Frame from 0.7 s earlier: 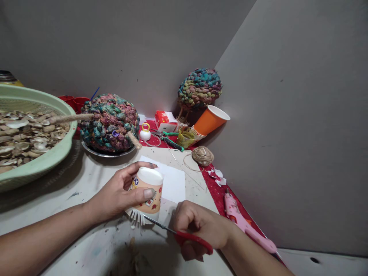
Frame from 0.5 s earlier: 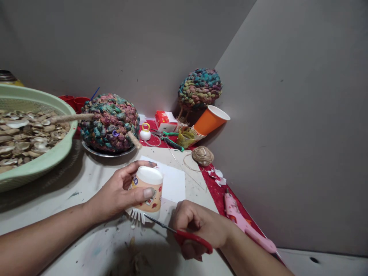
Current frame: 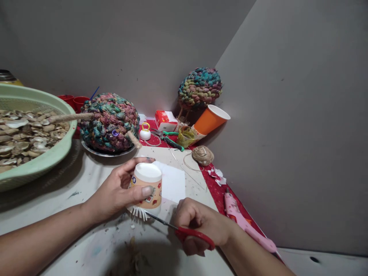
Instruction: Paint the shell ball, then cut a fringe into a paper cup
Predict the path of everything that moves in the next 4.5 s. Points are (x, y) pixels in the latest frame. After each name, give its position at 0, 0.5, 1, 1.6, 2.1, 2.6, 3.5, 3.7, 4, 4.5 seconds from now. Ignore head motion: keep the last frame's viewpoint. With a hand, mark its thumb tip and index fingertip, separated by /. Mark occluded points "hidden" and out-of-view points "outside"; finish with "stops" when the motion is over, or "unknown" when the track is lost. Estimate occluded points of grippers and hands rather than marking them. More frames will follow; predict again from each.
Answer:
small patterned paper cup: (146, 189) (149, 185) (151, 184) (150, 183) (150, 183) (149, 184) (143, 178) (142, 178) (143, 180) (141, 176)
red-handled scissors: (179, 229) (183, 222) (183, 218) (183, 218) (183, 219) (183, 219) (168, 215) (166, 213) stops
left hand: (154, 192)/(154, 165) (151, 199)/(152, 158) (150, 202)/(152, 157) (149, 203)/(152, 157) (149, 203)/(152, 158) (148, 203)/(152, 158) (146, 186)/(151, 160) (148, 180)/(151, 159) (148, 172)/(149, 160) (144, 167)/(144, 160)
right hand: (187, 250)/(190, 252) (191, 242)/(197, 246) (194, 232)/(205, 240) (193, 235)/(200, 241) (192, 237)/(196, 245) (192, 236)/(195, 244) (166, 232)/(188, 230) (168, 227)/(184, 228) (164, 225)/(179, 228) (168, 224)/(178, 227)

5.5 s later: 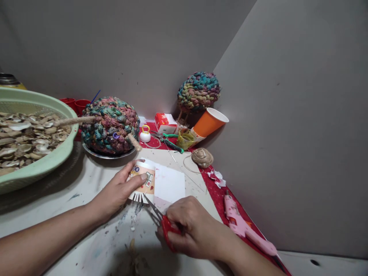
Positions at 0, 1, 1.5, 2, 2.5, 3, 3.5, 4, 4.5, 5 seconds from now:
red-handled scissors: (163, 220) (172, 225) (173, 219) (172, 217) (173, 216) (173, 216) (173, 217) (173, 220) (173, 221) (173, 224)
left hand: (150, 172)/(148, 160) (142, 172)/(147, 162) (137, 171)/(143, 159) (139, 173)/(145, 159) (138, 173)/(144, 160) (138, 174)/(143, 161) (140, 176)/(147, 161) (143, 179)/(147, 161) (144, 184)/(147, 164) (145, 186)/(147, 165)
right hand: (167, 232)/(182, 236) (166, 253)/(187, 245) (169, 241)/(182, 245) (167, 236)/(184, 243) (167, 241)/(187, 241) (169, 237)/(192, 237) (168, 243)/(188, 239) (167, 249)/(191, 241) (168, 252)/(193, 243) (166, 257)/(192, 242)

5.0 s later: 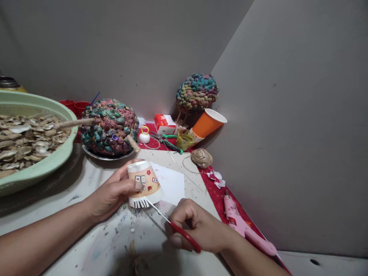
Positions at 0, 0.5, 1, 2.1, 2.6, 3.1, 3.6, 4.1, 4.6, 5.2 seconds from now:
small patterned paper cup: (143, 184) (140, 177) (140, 177) (140, 177) (141, 178) (142, 179) (141, 179) (141, 180) (143, 182) (139, 180)
left hand: (144, 187)/(147, 166) (139, 176)/(143, 160) (140, 177)/(144, 161) (139, 177)/(143, 161) (140, 178)/(144, 160) (141, 179)/(144, 159) (142, 179)/(145, 160) (142, 181)/(144, 161) (144, 182)/(147, 163) (142, 176)/(147, 166)
right hand: (166, 258)/(191, 242) (171, 250)/(186, 246) (166, 249)/(186, 244) (171, 252)/(191, 243) (166, 246)/(185, 244) (166, 250)/(185, 245) (168, 248)/(192, 242) (174, 244)/(190, 246) (177, 248)/(188, 249) (179, 253)/(192, 247)

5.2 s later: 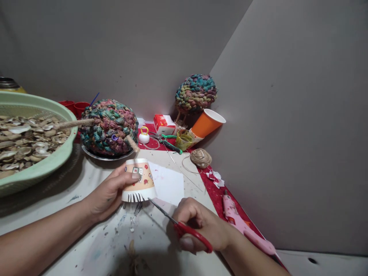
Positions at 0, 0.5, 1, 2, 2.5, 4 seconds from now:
red-handled scissors: (178, 225) (165, 220) (162, 221) (166, 224) (162, 220) (164, 219)
left hand: (142, 176)/(147, 166) (143, 173)/(147, 164) (148, 177)/(149, 166) (148, 178)/(149, 167) (147, 176)/(149, 169) (140, 168)/(144, 166)
right hand: (178, 252)/(191, 246) (164, 229)/(180, 233) (162, 227)/(176, 231) (161, 250)/(187, 243) (162, 232)/(178, 235) (163, 234)/(184, 237)

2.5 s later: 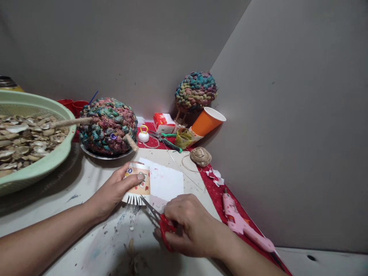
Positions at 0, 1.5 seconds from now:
left hand: (146, 175)/(148, 168) (139, 167)/(143, 165)

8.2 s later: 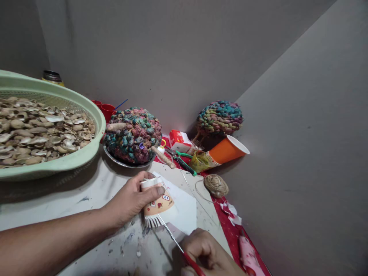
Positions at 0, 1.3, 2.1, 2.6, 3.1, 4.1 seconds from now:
small patterned paper cup: (157, 202) (159, 205) (158, 195) (158, 194) (159, 197) (158, 197)
left hand: (166, 187)/(157, 181) (171, 195)/(163, 188) (161, 181)/(160, 181) (161, 181)/(161, 179) (163, 185)/(163, 181) (163, 183)/(162, 180)

